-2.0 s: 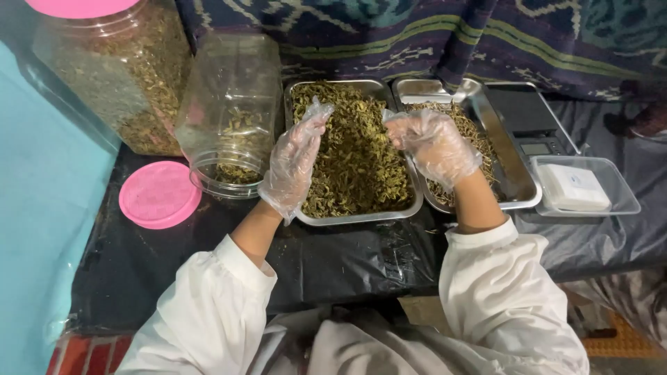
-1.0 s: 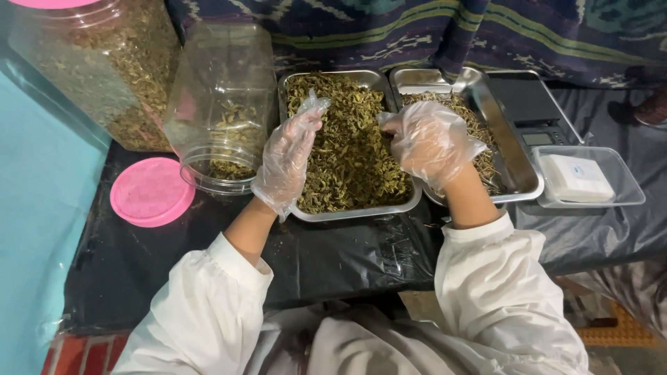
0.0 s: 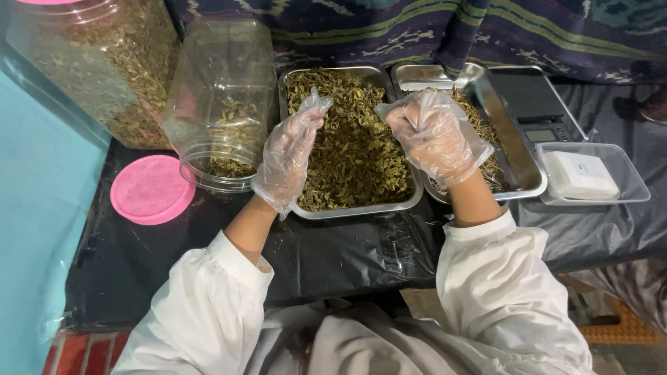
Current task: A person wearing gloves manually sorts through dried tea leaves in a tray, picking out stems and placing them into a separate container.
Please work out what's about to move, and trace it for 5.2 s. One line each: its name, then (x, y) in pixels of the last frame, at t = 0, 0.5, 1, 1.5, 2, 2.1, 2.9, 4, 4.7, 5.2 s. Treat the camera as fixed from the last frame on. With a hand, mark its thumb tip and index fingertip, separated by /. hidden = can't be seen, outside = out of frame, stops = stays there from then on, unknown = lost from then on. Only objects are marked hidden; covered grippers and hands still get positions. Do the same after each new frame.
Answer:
right hand: (436, 126)/(431, 78) (450, 124)/(458, 66) (477, 85)/(461, 78) (395, 128)/(385, 133) (392, 149)/(394, 156) (393, 138)/(391, 144) (391, 150)/(379, 145) (352, 176)/(349, 171) (360, 168)/(357, 167) (379, 138)/(358, 134)

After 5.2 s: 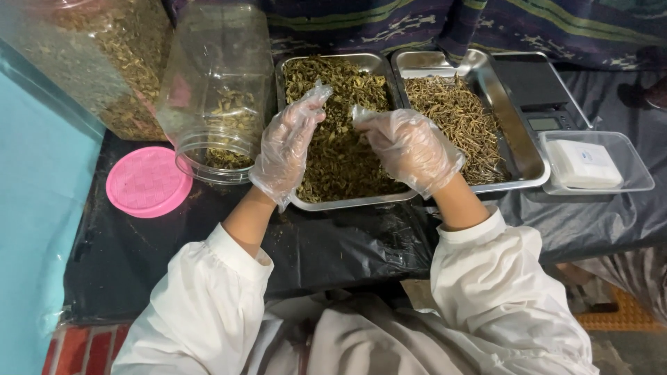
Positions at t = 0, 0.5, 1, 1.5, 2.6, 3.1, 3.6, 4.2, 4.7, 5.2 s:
left hand: (311, 115)/(318, 99) (310, 116)/(319, 100) (310, 115)/(318, 99) (310, 117)/(318, 101) (309, 118)/(317, 99) (313, 116)/(318, 100) (313, 116)/(320, 100) (308, 117)/(316, 103) (311, 120)/(320, 120) (309, 115)/(319, 106)
right hand: (379, 127)/(357, 123) (380, 117)/(370, 109) (365, 133)/(357, 126) (365, 158)/(362, 147) (404, 99)/(397, 105) (406, 115)/(388, 129) (370, 141)/(361, 147) (376, 127)/(370, 124) (372, 135)/(365, 136) (319, 153)/(330, 154)

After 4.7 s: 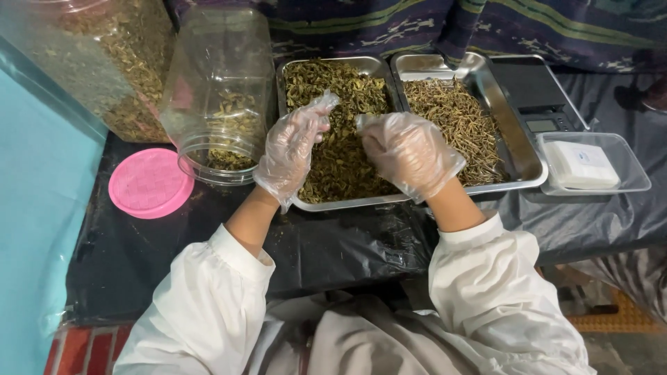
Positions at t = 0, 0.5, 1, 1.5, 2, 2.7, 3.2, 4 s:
handful of dried tea leaves: hidden hidden (357, 122) (350, 130) (316, 144) (307, 137) stops
left hand: (313, 121)/(321, 121) (311, 115)/(320, 106) (305, 108)/(321, 98) (313, 115)/(346, 120) (303, 107)/(327, 107) (284, 110)/(310, 108) stops
right hand: (373, 136)/(366, 137) (321, 154)/(331, 155) (361, 120)/(355, 110) (348, 130)/(337, 120) (384, 111)/(374, 102) (367, 126)/(362, 121) (381, 114)/(368, 102) (385, 106)/(376, 95)

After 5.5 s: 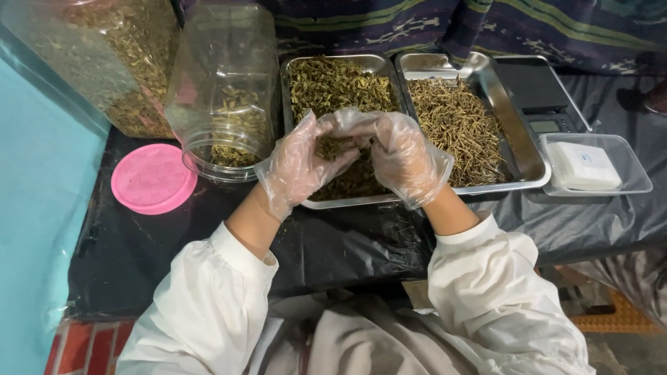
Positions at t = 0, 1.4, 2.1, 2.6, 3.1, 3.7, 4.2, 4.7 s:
handful of dried tea leaves: (327, 147) (318, 134) (333, 148) (334, 147) (326, 136) (312, 129) stops
left hand: (311, 110)/(341, 117) (297, 108)/(321, 107) (317, 115)/(347, 119) (317, 118)/(349, 120) (301, 107)/(330, 107) (284, 107)/(309, 103) stops
right hand: (364, 134)/(348, 130) (383, 123)/(376, 109) (361, 141)/(352, 119) (362, 131)/(355, 110) (387, 121)/(379, 117) (370, 136)/(369, 127) (393, 119)/(387, 115) (378, 119)/(371, 110)

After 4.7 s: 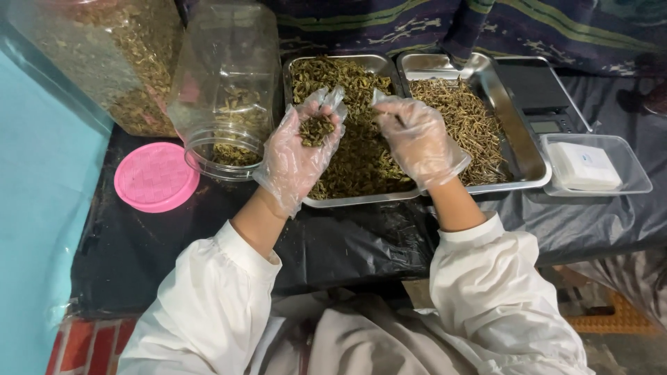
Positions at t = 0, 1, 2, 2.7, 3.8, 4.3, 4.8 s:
handful of dried tea leaves: (317, 129) (319, 131) (320, 131) (339, 145) (331, 170) (236, 186) hidden
thin dried tea stem: (399, 121) hidden hidden hidden (397, 132) (391, 142) (387, 143)
left hand: (291, 106)/(314, 103) (291, 105)/(319, 100) (294, 104)/(322, 102) (320, 116)/(345, 118) (329, 152)/(337, 140) (236, 165)/(228, 162) (225, 161)/(218, 117)
right hand: (379, 119)/(372, 110) (389, 107)/(377, 91) (380, 109)/(375, 85) (364, 136)/(347, 116) (406, 118)/(403, 113) (369, 132)/(375, 130) (364, 127)/(371, 122)

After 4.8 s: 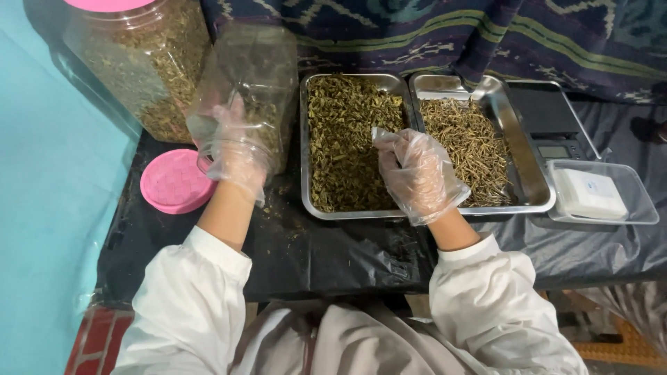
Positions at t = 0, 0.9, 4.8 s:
left hand: (243, 168)/(240, 126) (220, 143)/(217, 125) (355, 104)/(376, 96)
right hand: (375, 144)/(382, 140) (372, 149)/(373, 143) (431, 121)/(417, 128)

